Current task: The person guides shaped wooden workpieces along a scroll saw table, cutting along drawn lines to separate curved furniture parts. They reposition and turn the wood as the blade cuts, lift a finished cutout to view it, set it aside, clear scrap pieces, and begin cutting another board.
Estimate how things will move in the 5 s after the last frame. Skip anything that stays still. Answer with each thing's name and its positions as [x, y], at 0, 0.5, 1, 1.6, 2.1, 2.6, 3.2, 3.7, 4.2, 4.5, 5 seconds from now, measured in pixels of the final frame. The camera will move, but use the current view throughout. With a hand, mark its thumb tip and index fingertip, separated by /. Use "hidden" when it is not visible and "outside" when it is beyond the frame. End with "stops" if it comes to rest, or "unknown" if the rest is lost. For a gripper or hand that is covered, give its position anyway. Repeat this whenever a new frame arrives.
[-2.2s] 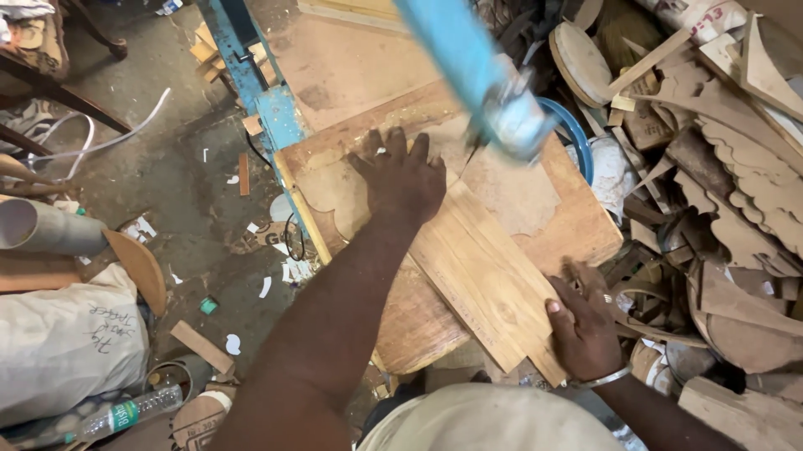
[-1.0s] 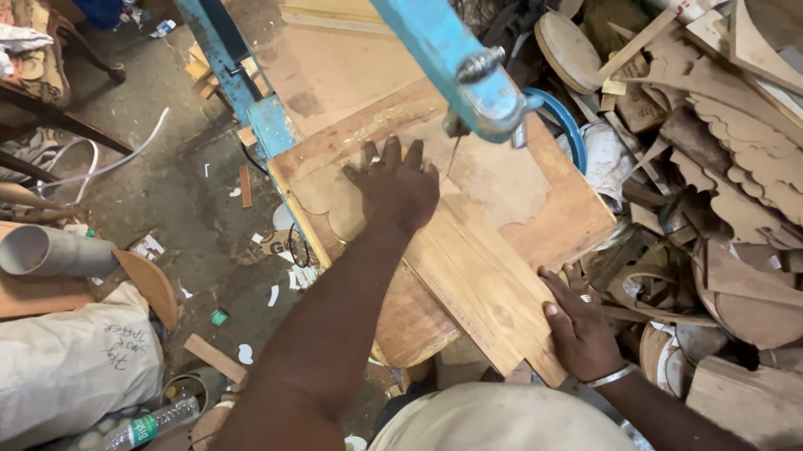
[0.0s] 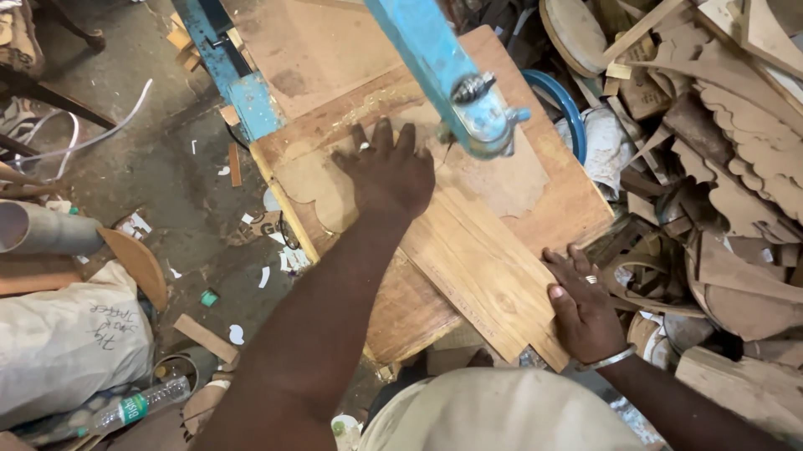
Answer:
light wooden board: [472, 256] [472, 254] [471, 255] [469, 253] [472, 255] [472, 252] [466, 250] [458, 251] [458, 248] [460, 244] [463, 243]

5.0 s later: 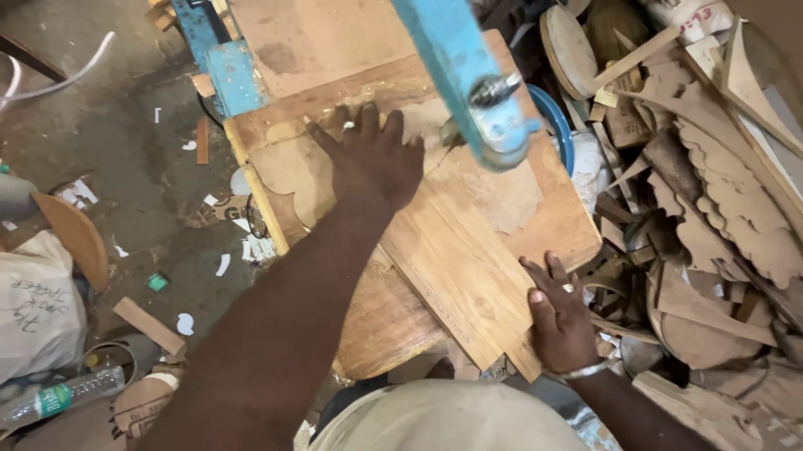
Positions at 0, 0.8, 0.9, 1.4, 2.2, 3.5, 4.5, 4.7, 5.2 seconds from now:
light wooden board: [452, 252] [465, 250] [466, 249] [474, 241] [476, 236] [466, 233] [473, 228] stops
left hand: [417, 140]/[395, 110] [418, 139]/[390, 112] [417, 139]/[389, 113] [415, 139]/[386, 115] [413, 136]/[384, 115] [407, 134]/[375, 112] stops
right hand: [534, 293]/[525, 265] [550, 274]/[539, 253] [552, 273]/[540, 253] [561, 262]/[547, 245] [562, 254]/[546, 241] [558, 251]/[543, 236] [562, 241]/[545, 227] stops

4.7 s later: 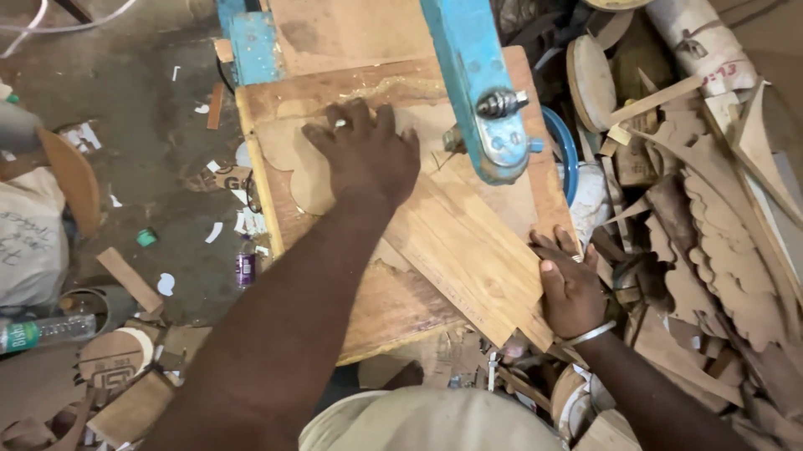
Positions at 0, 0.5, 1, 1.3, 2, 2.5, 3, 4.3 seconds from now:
light wooden board: [457, 234] [457, 234] [463, 232] [462, 228] [466, 226] [462, 225] [464, 224] [460, 218]
left hand: [410, 133]/[384, 109] [409, 130]/[380, 107] [410, 131]/[381, 109] [408, 128]/[381, 111] [407, 127]/[379, 109] [407, 125]/[379, 105] [406, 124]/[378, 104] [407, 116]/[379, 99]
right hand: [544, 263]/[531, 248] [545, 260]/[531, 245] [549, 256]/[536, 240] [550, 250]/[538, 233] [552, 245]/[538, 230] stops

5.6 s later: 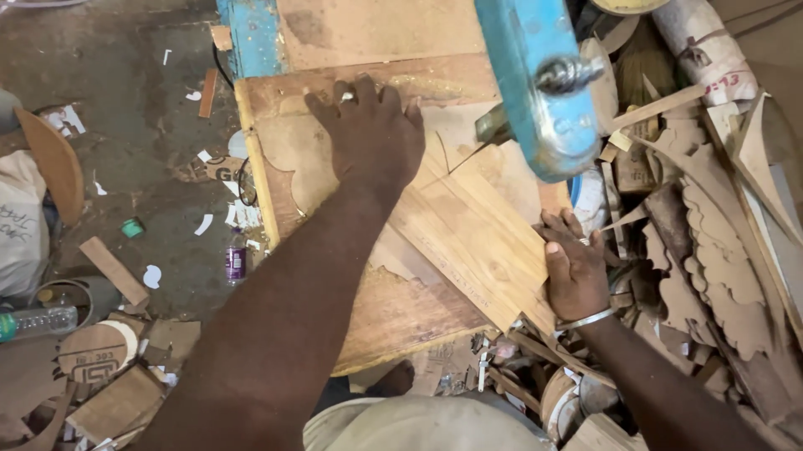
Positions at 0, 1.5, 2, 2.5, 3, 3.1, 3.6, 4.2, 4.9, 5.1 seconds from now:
light wooden board: [459, 217] [456, 212] [458, 214] [457, 212] [454, 208] [452, 207] [450, 203] [449, 198] stops
left hand: [412, 104]/[386, 91] [414, 99]/[387, 78] [412, 103]/[387, 85] [412, 100]/[387, 85] [415, 94]/[390, 82] [415, 93]/[390, 81] [419, 86]/[397, 72] [426, 80]/[404, 61] [431, 73]/[412, 55] [433, 73]/[413, 57]
right hand: [551, 246]/[538, 229] [548, 247]/[538, 230] [548, 244]/[537, 229] [548, 244]/[538, 229] [544, 245]/[535, 231] [543, 247]/[534, 232] [540, 247]/[529, 233] [536, 251]/[527, 237] [530, 253]/[527, 230] [530, 253]/[527, 228]

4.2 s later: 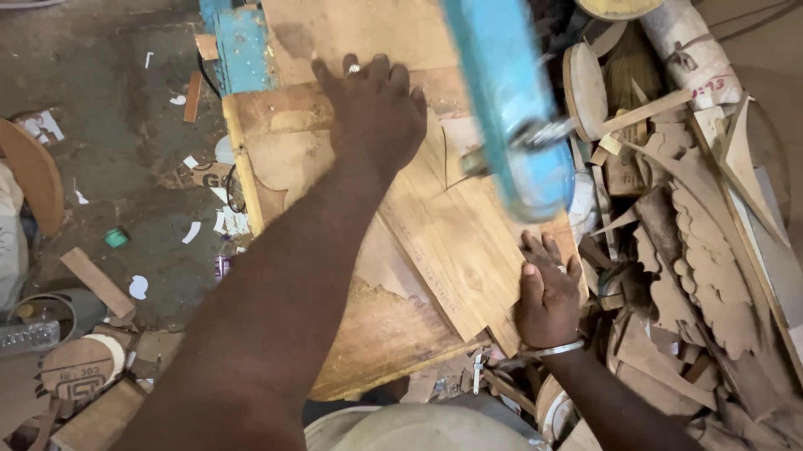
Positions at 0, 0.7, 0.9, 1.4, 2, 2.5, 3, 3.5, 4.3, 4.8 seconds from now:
light wooden board: [439, 213] [437, 212] [438, 211] [437, 210] [437, 207] [437, 205] [438, 203] [438, 199] stops
left hand: [415, 91]/[393, 71] [421, 85]/[400, 65] [423, 85]/[402, 67] [425, 80]/[405, 64] [428, 75]/[408, 59] [433, 76]/[412, 57] [436, 74]/[416, 57] [439, 72]/[420, 55] stops

